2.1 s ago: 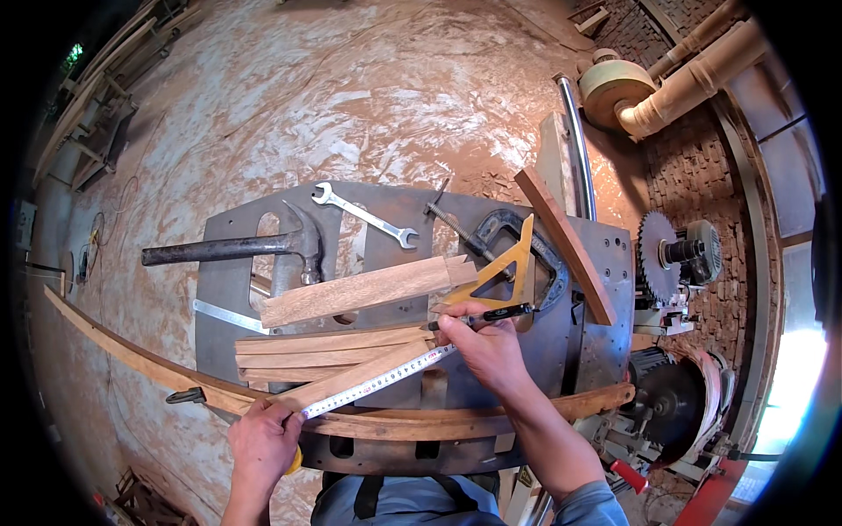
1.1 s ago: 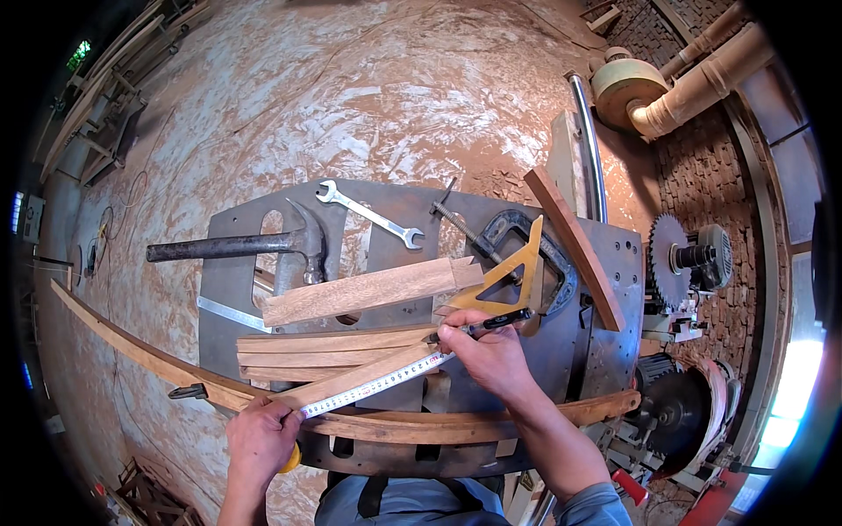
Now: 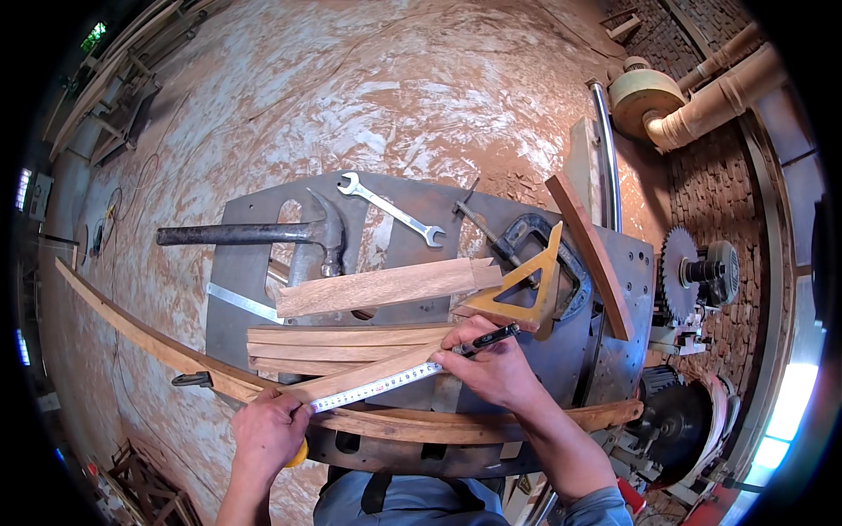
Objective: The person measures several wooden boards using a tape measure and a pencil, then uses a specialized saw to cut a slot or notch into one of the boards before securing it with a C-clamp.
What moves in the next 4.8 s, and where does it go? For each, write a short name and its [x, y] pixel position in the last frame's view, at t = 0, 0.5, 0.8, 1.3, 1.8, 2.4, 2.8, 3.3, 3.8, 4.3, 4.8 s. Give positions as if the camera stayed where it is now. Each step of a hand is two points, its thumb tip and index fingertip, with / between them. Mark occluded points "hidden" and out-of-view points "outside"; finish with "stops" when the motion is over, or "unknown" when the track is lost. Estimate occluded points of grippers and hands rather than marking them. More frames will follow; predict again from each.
yellow tape measure: [297, 452] [298, 453] [297, 452] [298, 453] [253, 437] [231, 298] [237, 293] stops
black marker pen: [482, 341] [479, 342] [480, 342] [479, 343] [571, 337] [541, 343] [436, 416] [478, 402] [500, 394] [484, 400] [481, 399]
yellow triangle square: [525, 287] [525, 287] [525, 287] [525, 287] [524, 286] [542, 289] [410, 352] [387, 342] stops
left hand: [309, 410]/[297, 413] [309, 411]/[298, 412] [310, 412]/[299, 412] [309, 410]/[300, 411] [279, 401]/[277, 408] [238, 250]/[235, 260] [358, 411]/[347, 381] [376, 403]/[366, 391] stops
right hand: [436, 359]/[445, 351] [438, 360]/[444, 352] [437, 361]/[445, 352] [435, 360]/[444, 350] [549, 302]/[547, 291] [544, 338]/[536, 323] [433, 414]/[422, 404] [450, 391]/[453, 367] [456, 383]/[465, 370] [441, 386]/[448, 371] [440, 388]/[447, 373]

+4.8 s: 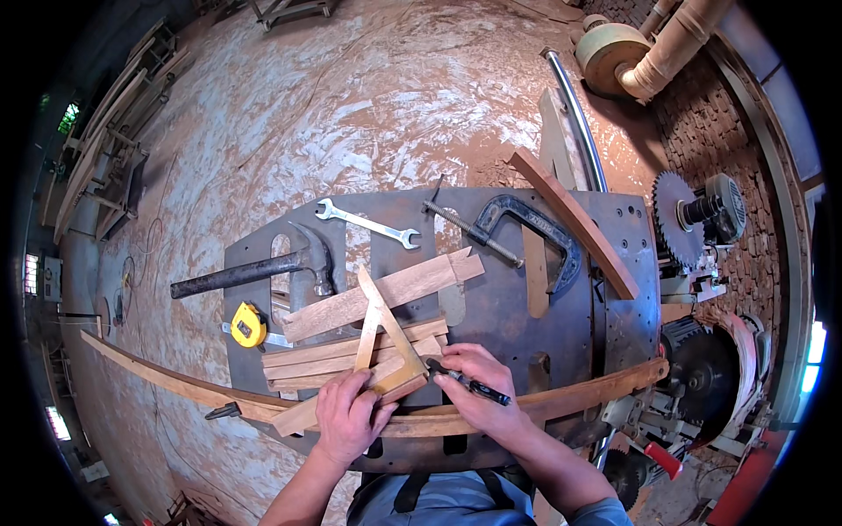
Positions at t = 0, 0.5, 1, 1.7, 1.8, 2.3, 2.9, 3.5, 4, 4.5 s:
black marker pen: [468, 383] [468, 383] [464, 374] [519, 307] [511, 294] [497, 291] [507, 299] stops
yellow triangle square: [385, 342] [385, 342] [385, 342] [342, 330] [305, 291] [252, 245] [368, 213] [367, 225] stops
short pale wooden board: [362, 384] [362, 383] [360, 384] [361, 390] [361, 390] [361, 390] [379, 393] [473, 399] [509, 420] [536, 421]
left hand: [391, 409]/[373, 396] [391, 409]/[374, 395] [391, 407]/[375, 394] [357, 394]/[336, 387] [323, 358]/[301, 351] [262, 285]/[248, 282] [352, 263]/[345, 247] [398, 407]/[387, 377] [441, 434]/[447, 409] [475, 434]/[479, 408]
right hand: [440, 380]/[443, 364] [439, 380]/[443, 364] [435, 371]/[440, 356] [500, 325]/[510, 333] [508, 311]/[520, 309] [496, 320]/[510, 302] [394, 368]/[392, 354] [497, 396]/[512, 360] [542, 432]/[552, 407] [575, 464]/[577, 446]

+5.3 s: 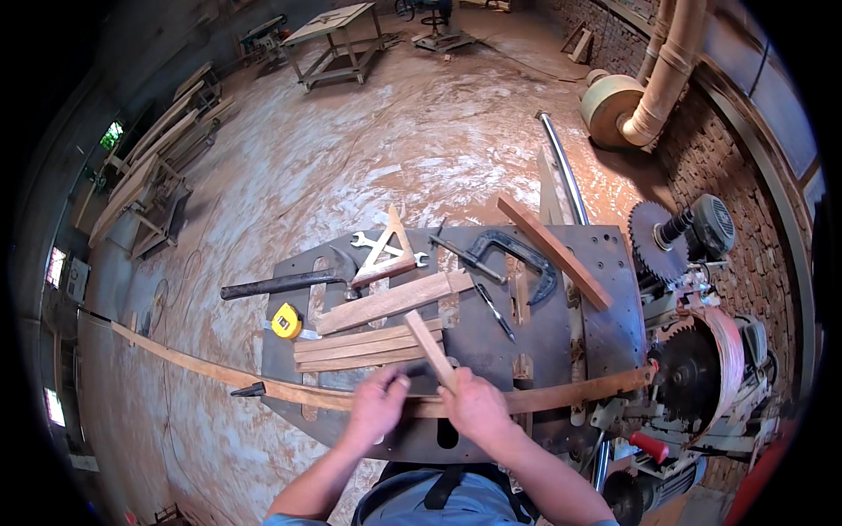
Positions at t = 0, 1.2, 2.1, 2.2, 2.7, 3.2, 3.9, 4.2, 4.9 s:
black marker pen: [493, 310] [499, 317] [523, 328] [521, 345] [476, 359] [452, 338] [444, 335] stops
short pale wooden board: [435, 358] [440, 385] [440, 385] [440, 385] [440, 385] [440, 385] [436, 381] stops
small steel ruler: [273, 280] [273, 280] [282, 314] [267, 310] [349, 309] [369, 319] [371, 320] stops
left hand: [403, 380]/[402, 367] [300, 327]/[283, 300] [286, 354]/[281, 351] [273, 348]/[270, 347] [376, 341]/[382, 345] [388, 350]/[399, 351] stops
right hand: [442, 393]/[460, 384] [513, 340]/[514, 320] [498, 362]/[502, 350] [494, 368]/[497, 355] [456, 355]/[452, 345] [428, 339]/[428, 332] [416, 341]/[413, 332] stops

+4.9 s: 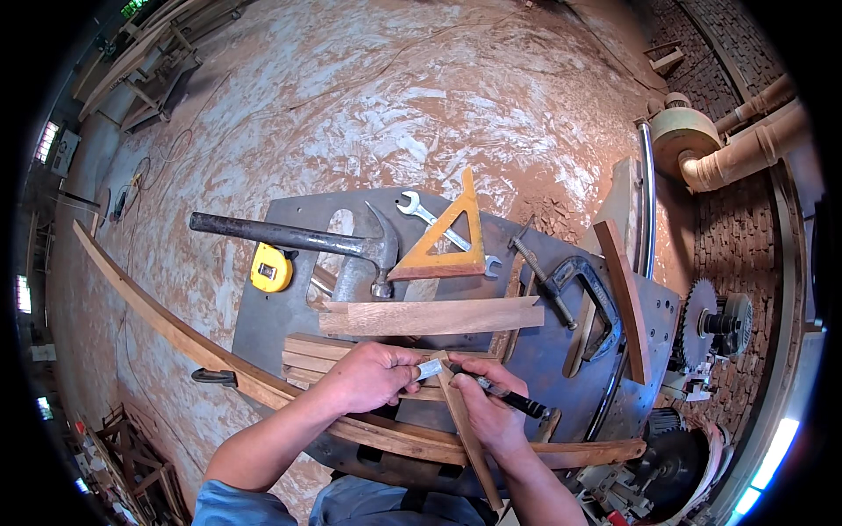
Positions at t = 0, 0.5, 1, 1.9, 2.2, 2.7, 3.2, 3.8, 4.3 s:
black marker pen: [500, 392] [498, 399] [493, 405] [558, 383] stops
short pale wooden board: [470, 434] [470, 435] [472, 437] [463, 429] [463, 401] [577, 420] [585, 420] [587, 412] [578, 434]
small steel ruler: [428, 370] [428, 369] [428, 369] [284, 301] [277, 342] stops
left hand: [417, 370]/[428, 375] [416, 371]/[427, 373] [415, 370]/[427, 371] [270, 307]/[266, 297] [416, 441]/[411, 401] [567, 433]/[574, 417] [585, 422]/[584, 413] [561, 438]/[586, 412] [551, 456]/[576, 432]
right hand: [455, 380]/[458, 367] [448, 381]/[456, 367] [448, 385]/[458, 373] [493, 422]/[514, 406] [455, 450]/[483, 422] [525, 518]/[560, 489] outside unknown

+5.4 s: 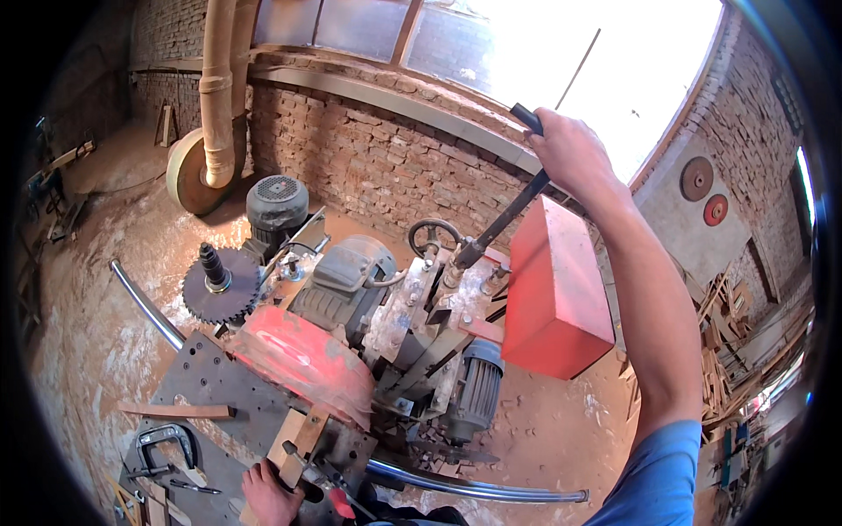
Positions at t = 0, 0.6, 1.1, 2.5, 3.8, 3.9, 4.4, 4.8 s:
black T-handle adjustment wrench: [518, 204] [548, 187] [570, 187] [602, 181] [597, 183] [596, 184] [555, 197] [527, 197]
left hand: [296, 490]/[265, 462] [292, 479]/[274, 461] [284, 467]/[277, 460] [287, 470]/[281, 457] [290, 470]/[280, 456] [289, 469]/[279, 455] [284, 470]/[277, 456] [282, 469]/[276, 454]
right hand: [529, 138]/[538, 132] [585, 101]/[569, 109] [581, 122]/[591, 115] [628, 96]/[618, 97] [642, 103]/[635, 123] [640, 107]/[629, 116] [640, 114]/[599, 132] [567, 149]/[558, 135]

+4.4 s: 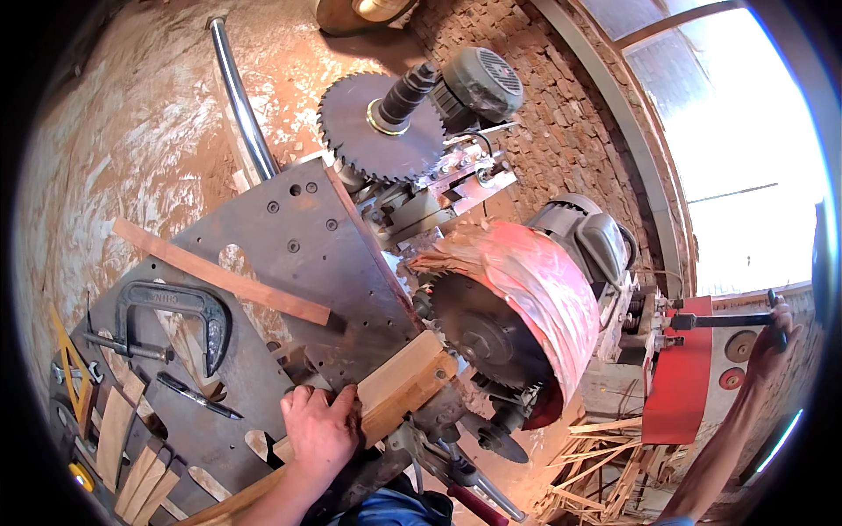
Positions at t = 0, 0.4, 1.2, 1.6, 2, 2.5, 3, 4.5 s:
short pale wooden board: [362, 393] [362, 385] [349, 382] [356, 383] [362, 389] stops
black T-handle adjustment wrench: [734, 320] [732, 311] [723, 298] [730, 298] [725, 293] [732, 294] [731, 306] [730, 307]
left hand: [351, 410]/[352, 390] [341, 402]/[342, 381] [332, 391]/[331, 377] [335, 399]/[337, 381] [350, 405]/[351, 387] [359, 409]/[356, 390] stops
right hand: [797, 329]/[779, 314] [766, 307]/[770, 296] [759, 287]/[764, 285] [783, 267]/[766, 278] [761, 278]/[762, 292] [765, 277]/[771, 290] [794, 289]/[779, 310] [772, 290]/[775, 276]

